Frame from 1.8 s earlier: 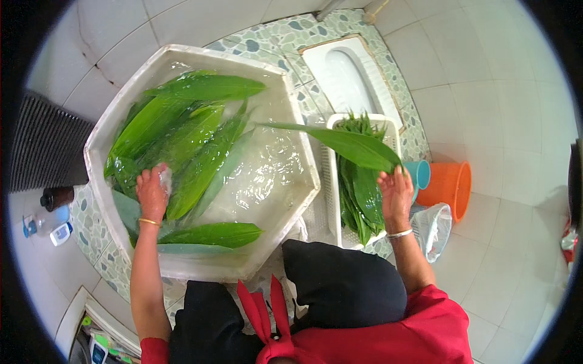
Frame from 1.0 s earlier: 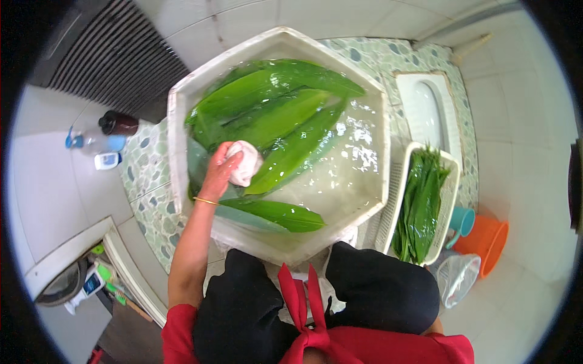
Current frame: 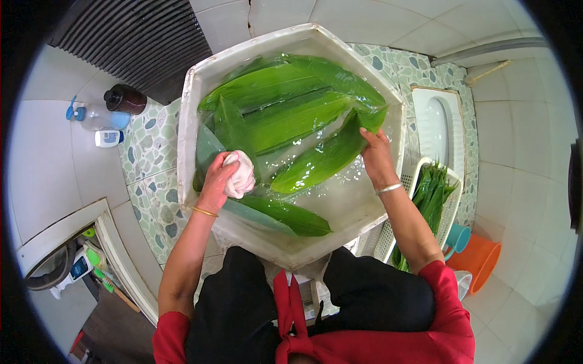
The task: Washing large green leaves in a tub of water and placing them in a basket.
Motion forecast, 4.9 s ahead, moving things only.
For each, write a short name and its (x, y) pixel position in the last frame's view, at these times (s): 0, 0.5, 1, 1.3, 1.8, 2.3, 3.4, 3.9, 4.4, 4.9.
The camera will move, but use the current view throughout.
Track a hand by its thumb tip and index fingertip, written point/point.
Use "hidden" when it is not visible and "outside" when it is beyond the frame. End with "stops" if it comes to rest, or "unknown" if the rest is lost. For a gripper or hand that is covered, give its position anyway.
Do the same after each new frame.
pink and white cloth: (240, 174) (248, 174) (247, 178) (250, 178) (254, 177) (301, 165) (288, 129) (247, 119) (323, 164) (274, 125)
large green leaf: (326, 157) (309, 97) (276, 109) (285, 104) (296, 97) (281, 104) (305, 145) (408, 86) (288, 108) (377, 153)
right hand: (362, 129)/(363, 120) (349, 70)/(354, 57) (289, 166)/(291, 164) (302, 154)/(309, 150) (312, 131)/(308, 134) (304, 166)/(300, 162) (338, 176)/(337, 172) (405, 164)/(406, 147) (323, 188)/(313, 178) (403, 197)/(399, 184)

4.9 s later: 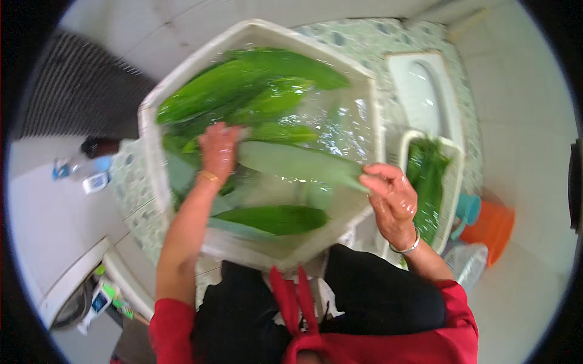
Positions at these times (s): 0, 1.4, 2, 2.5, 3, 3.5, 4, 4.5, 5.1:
pink and white cloth: (234, 136) (221, 153) (273, 145) (235, 142) (221, 181) (256, 146) (230, 158) (217, 160) (224, 162)
large green leaf: (296, 162) (413, 196) (413, 196) (413, 196) (413, 196) (413, 196) (413, 196) hidden hidden
large green leaf: (264, 134) (247, 134) (218, 152) (235, 158) (221, 124) (238, 168) (360, 152) (422, 200) (421, 198)
left hand: (230, 140)/(235, 131) (215, 149)/(214, 139) (272, 155)/(284, 143) (227, 152)/(235, 139) (221, 176)/(221, 162) (251, 157)/(264, 142) (226, 160)/(227, 149) (219, 164)/(216, 151) (227, 165)/(223, 154)
right hand: (374, 189)/(364, 177) (304, 123)/(310, 120) (297, 165)/(290, 159) (388, 150)/(362, 121) (295, 173)/(279, 161) (304, 187)/(289, 178) (427, 179)/(425, 165) (423, 251)/(422, 250) (333, 169)/(342, 154)

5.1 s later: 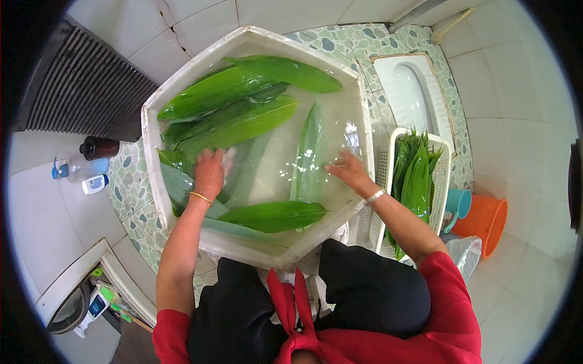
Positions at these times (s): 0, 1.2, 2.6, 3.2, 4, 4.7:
pink and white cloth: (224, 161) (230, 178) (270, 157) (211, 158) (242, 146) (225, 156)
large green leaf: (309, 155) (249, 131) (250, 165) (271, 117) (257, 171) (415, 197)
left hand: (227, 164)/(223, 153) (231, 175)/(231, 162) (264, 163)/(274, 150) (208, 154)/(206, 143) (251, 155)/(254, 149) (215, 160)/(222, 147)
right hand: (329, 167)/(337, 153) (278, 179)/(279, 169) (300, 174)/(293, 175) (340, 167)/(324, 138) (304, 200)/(290, 189) (421, 242)/(418, 241)

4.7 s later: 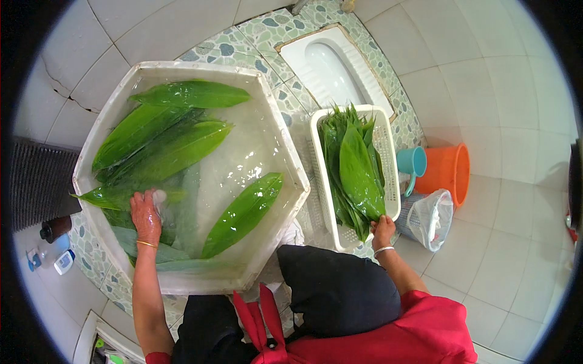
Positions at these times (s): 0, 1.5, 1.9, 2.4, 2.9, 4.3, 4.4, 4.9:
pink and white cloth: (158, 198) (205, 187) (187, 173) (179, 184) (194, 176) (206, 198) (196, 190) (153, 203)
large green leaf: (361, 171) (329, 180) stops
large green leaf: (180, 151) (162, 187) (171, 191) (170, 197) (189, 197) (138, 190) (148, 194) (198, 174)
left hand: (150, 205)/(152, 190) (204, 195)/(204, 174) (183, 182)/(190, 171) (179, 182)/(176, 166) (186, 182)/(189, 171) (204, 204)/(203, 191) (189, 196)/(190, 185) (149, 208)/(146, 202)
right hand: (382, 213)/(380, 213) (221, 179)/(221, 174) (230, 183)/(228, 186) (232, 181)/(232, 176) (237, 178)/(240, 178) (231, 215)/(224, 214) (235, 216)/(226, 214) (301, 179)/(298, 175)

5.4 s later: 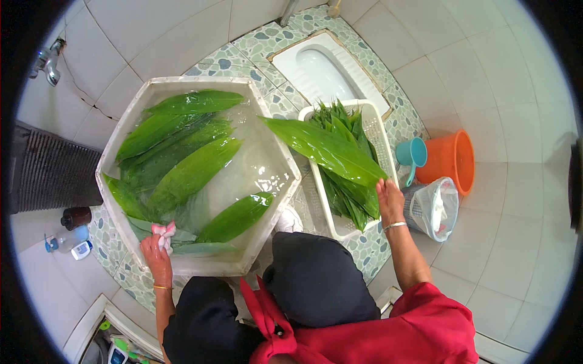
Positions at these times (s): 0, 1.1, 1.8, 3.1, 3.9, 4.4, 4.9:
pink and white cloth: (164, 236) (166, 241) (168, 237) (149, 232) (190, 183) (207, 172) (173, 179)
large green leaf: (328, 150) (356, 156) (333, 154) stops
large green leaf: (193, 173) (193, 173) (193, 173) (181, 182) (178, 181) (175, 181) (191, 169)
left hand: (161, 247)/(158, 234) (162, 250)/(158, 238) (167, 246)/(159, 235) (139, 231)/(134, 225) (190, 188)/(191, 169) (207, 177)/(205, 158) (173, 177)/(168, 165)
right hand: (389, 180)/(387, 178) (334, 169)/(336, 146) (304, 164)/(297, 152) (238, 157)/(239, 155) (233, 172)/(227, 168) (234, 172)/(227, 167) (242, 159)/(235, 154)

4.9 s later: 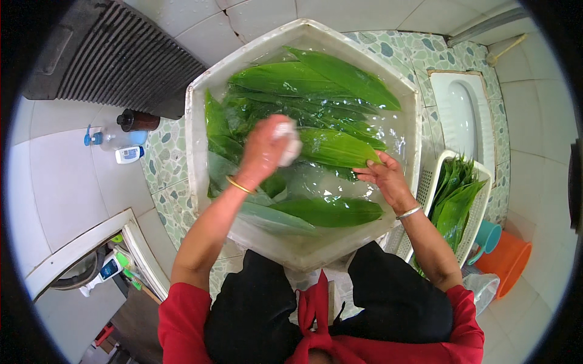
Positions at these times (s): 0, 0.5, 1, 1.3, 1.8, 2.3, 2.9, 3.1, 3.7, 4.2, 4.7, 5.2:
pink and white cloth: (287, 142) (295, 143) (261, 138) (257, 154) (321, 142) (268, 138) (260, 137) (263, 136) (255, 144) (352, 172) (277, 132) (228, 139)
large green leaf: (319, 146) (327, 148) (384, 111) (300, 104) (303, 142) (428, 181) (447, 224) (447, 215) stops
large green leaf: hidden hidden (326, 169) (326, 169) (326, 169) (326, 169) (326, 169) (326, 169) (311, 169) (289, 145) (334, 161) (292, 161)
left hand: (288, 139)/(289, 123) (295, 148)/(298, 134) (255, 133)/(256, 120) (255, 145)/(257, 135) (314, 142)/(317, 134) (256, 132)/(262, 121) (252, 138)/(258, 123) (256, 136)/(258, 121) (248, 134)/(252, 124) (337, 181)/(345, 169) (268, 137)/(270, 124) (221, 129)/(221, 123)
right hand: (370, 163)/(365, 152) (379, 162)/(372, 151) (450, 179)/(444, 144) (352, 186)/(337, 169) (358, 200)/(345, 188) (471, 208)/(468, 193) (442, 269)/(446, 267) (456, 255)/(465, 249) (367, 181)/(371, 174) (354, 178)/(356, 169) (385, 182)/(384, 174) (358, 191)/(348, 179)

